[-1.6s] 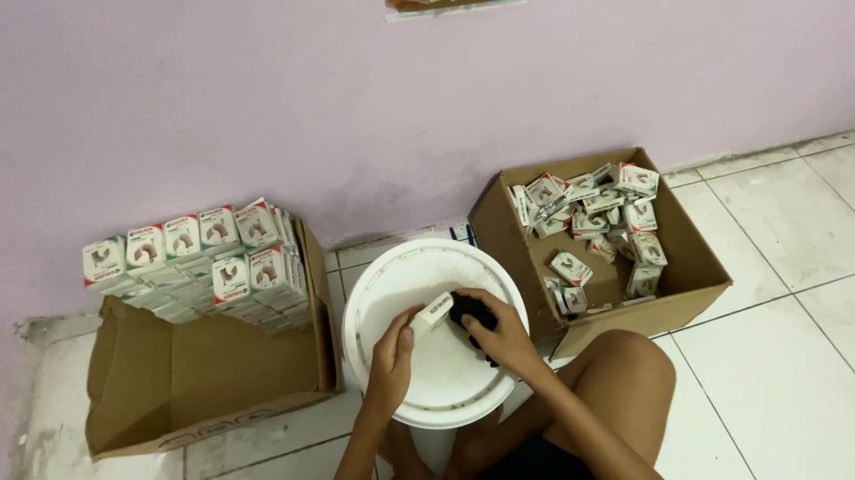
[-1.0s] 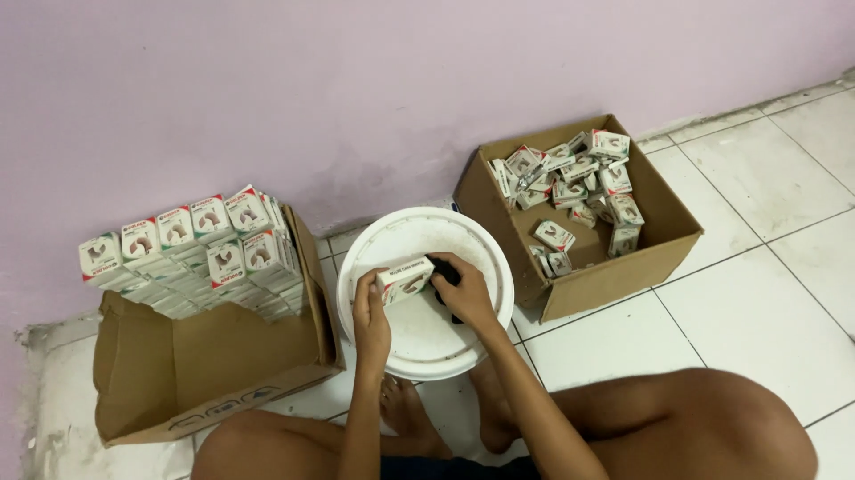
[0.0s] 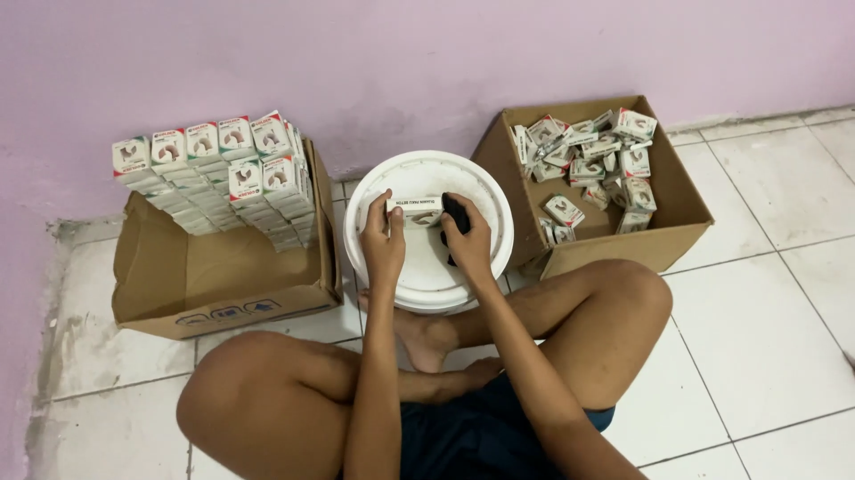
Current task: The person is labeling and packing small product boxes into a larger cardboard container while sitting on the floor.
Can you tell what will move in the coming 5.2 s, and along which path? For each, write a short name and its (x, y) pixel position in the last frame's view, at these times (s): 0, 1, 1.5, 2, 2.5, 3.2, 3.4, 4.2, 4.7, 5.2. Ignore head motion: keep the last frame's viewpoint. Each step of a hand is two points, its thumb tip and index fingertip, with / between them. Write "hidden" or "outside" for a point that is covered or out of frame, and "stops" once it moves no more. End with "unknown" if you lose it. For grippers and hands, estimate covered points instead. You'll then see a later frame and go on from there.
left hand: (395, 206)/(388, 190) (393, 208)/(384, 204) (397, 206)/(391, 201) (404, 204)/(400, 191) (403, 206)/(401, 196) (391, 207)/(393, 197) (387, 209)/(389, 199) (390, 212)/(397, 204) (422, 222)/(414, 204) (406, 214)/(395, 199)
right hand: (445, 212)/(447, 188) (441, 212)/(449, 188) (448, 214)/(454, 188) (453, 212)/(457, 187) (452, 220)/(452, 201) (449, 213)/(445, 189) (449, 217)/(446, 195) (457, 212)/(457, 185) (458, 211)/(459, 184) (442, 229)/(432, 207)

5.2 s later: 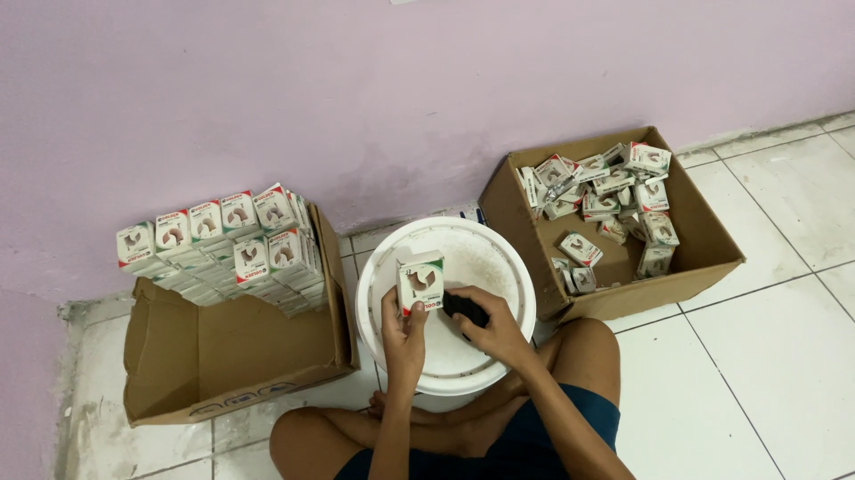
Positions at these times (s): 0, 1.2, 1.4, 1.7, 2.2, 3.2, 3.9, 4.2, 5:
small white product box: (421, 283) (441, 314) (438, 319) (433, 319) (438, 341) (449, 337) (449, 316) (449, 313) (448, 324)
black cloth: (465, 311) (464, 308) (462, 314) (466, 318) (476, 332) (465, 311) (466, 311) (462, 322) (471, 327)
left hand: (418, 302)/(404, 283) (439, 332)/(434, 305) (437, 331)/(429, 303) (417, 324)/(412, 300) (454, 367)/(442, 336) (461, 362)/(442, 288) (459, 353)/(446, 276) (453, 347)/(446, 272) (460, 361)/(426, 285)
right hand: (457, 316)/(444, 293) (459, 305)/(446, 291) (458, 309)/(444, 291) (460, 317)/(449, 296) (467, 344)/(449, 334) (458, 326)/(452, 310) (454, 334)/(453, 321) (458, 339)/(456, 327) (472, 347)/(462, 338)

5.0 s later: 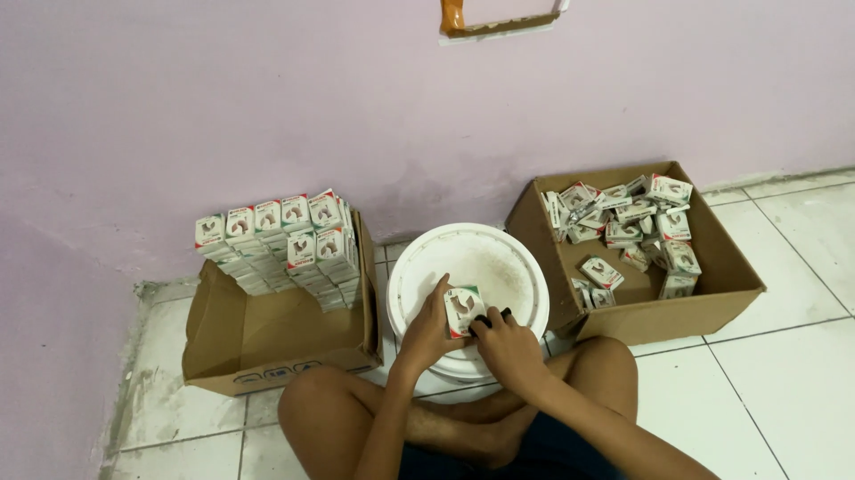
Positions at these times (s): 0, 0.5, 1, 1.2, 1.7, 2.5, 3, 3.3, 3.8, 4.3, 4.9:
black cloth: (486, 321) (485, 324) (484, 322) (466, 289) (460, 305) (450, 292) (460, 311) (456, 293) (460, 301) (489, 329) (511, 315)
left hand: (473, 346)/(448, 276) (467, 345)/(449, 277) (473, 340)/(452, 283) (474, 343)/(451, 282) (468, 342)/(452, 282) (459, 329)/(440, 274) (455, 342)/(437, 272) (454, 344)/(435, 270) (470, 343)/(444, 276) (475, 344)/(445, 277) (477, 347)/(449, 277)
right hand: (486, 340)/(478, 331) (479, 340)/(478, 332) (472, 336)/(477, 331) (465, 301)/(460, 297) (462, 326)/(453, 308) (445, 307)/(440, 292) (453, 328)/(449, 322) (449, 310)/(444, 305) (450, 314)/(450, 310) (485, 343)/(479, 329) (503, 327)/(501, 313)

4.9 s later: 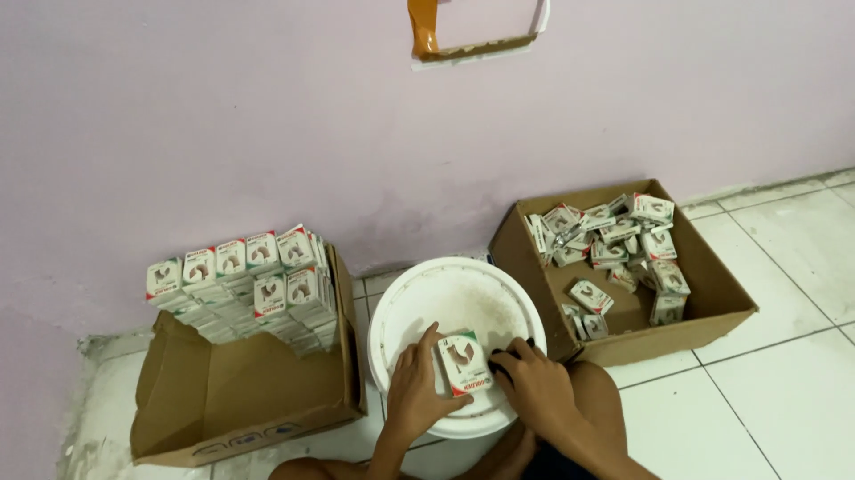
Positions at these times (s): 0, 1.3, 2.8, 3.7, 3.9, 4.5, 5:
black cloth: (505, 359) (469, 358) (471, 342) (459, 343) (464, 341) (467, 346) (447, 349)
right hand: (498, 373)/(494, 357) (462, 375)/(457, 359) (460, 349)/(454, 333) (452, 353)/(444, 334) (456, 347)/(447, 328) (462, 356)/(454, 332) (455, 356)/(435, 339)

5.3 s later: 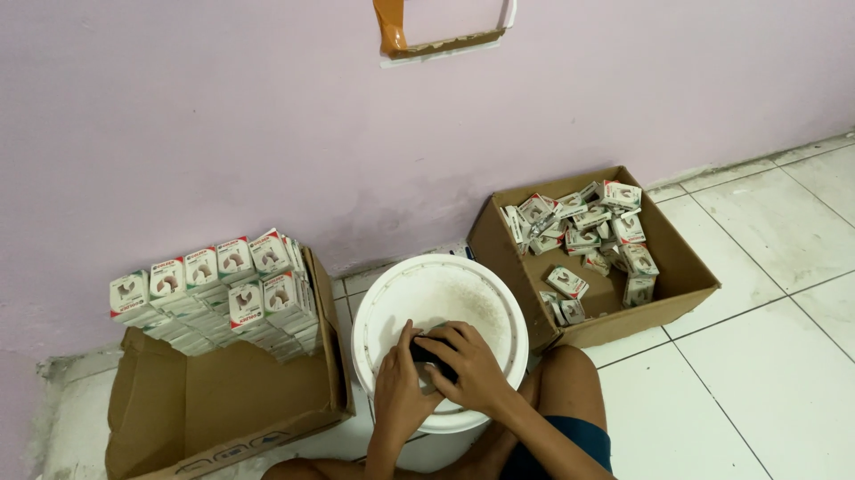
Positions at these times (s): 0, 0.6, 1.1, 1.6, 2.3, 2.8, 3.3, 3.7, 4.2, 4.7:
left hand: (449, 379)/(410, 321) (454, 380)/(416, 323) (451, 383)/(419, 327) (451, 380)/(420, 328) (448, 381)/(423, 341) (448, 381)/(423, 349) (447, 382)/(423, 348) (447, 381)/(427, 347) (445, 377)/(424, 340) (454, 380)/(411, 322)
right hand: (428, 363)/(414, 342) (430, 347)/(424, 331) (432, 345)/(424, 326) (431, 346)/(422, 324) (431, 348)/(423, 330) (426, 351)/(419, 339) (426, 349)/(420, 334) (430, 351)/(427, 342) (429, 359)/(422, 343) (423, 353)/(421, 342)

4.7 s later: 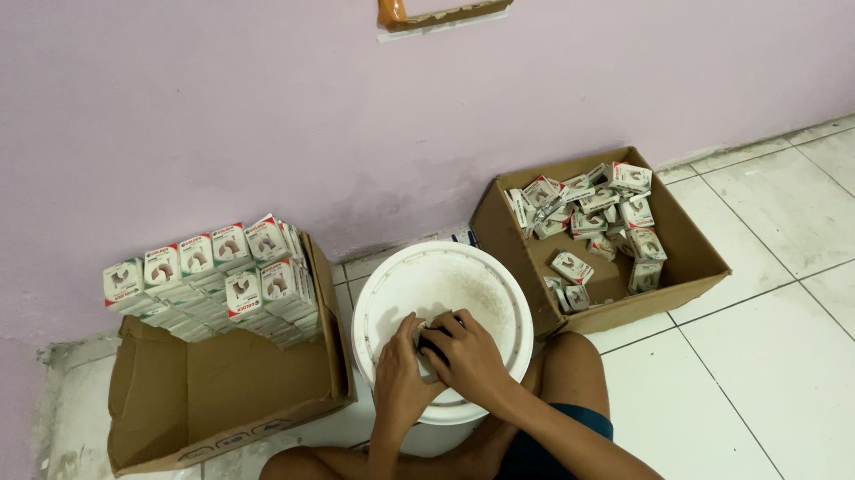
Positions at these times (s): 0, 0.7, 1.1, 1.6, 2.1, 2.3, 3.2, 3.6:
black cloth: (436, 341) (431, 342) (428, 341) (436, 358) (457, 357) (455, 358) (452, 315) (461, 335)
left hand: (457, 373)/(412, 314) (456, 373)/(409, 311) (460, 373)/(410, 312) (439, 367)/(410, 312) (449, 376)/(407, 312) (448, 376)/(407, 313) (459, 377)/(412, 313) (459, 374)/(410, 311)
right hand: (425, 346)/(423, 335) (423, 346)/(421, 334) (420, 342)/(417, 329) (430, 362)/(427, 349) (449, 365)/(448, 349) (449, 366)/(448, 352) (446, 321)/(445, 309) (456, 343)/(454, 326)

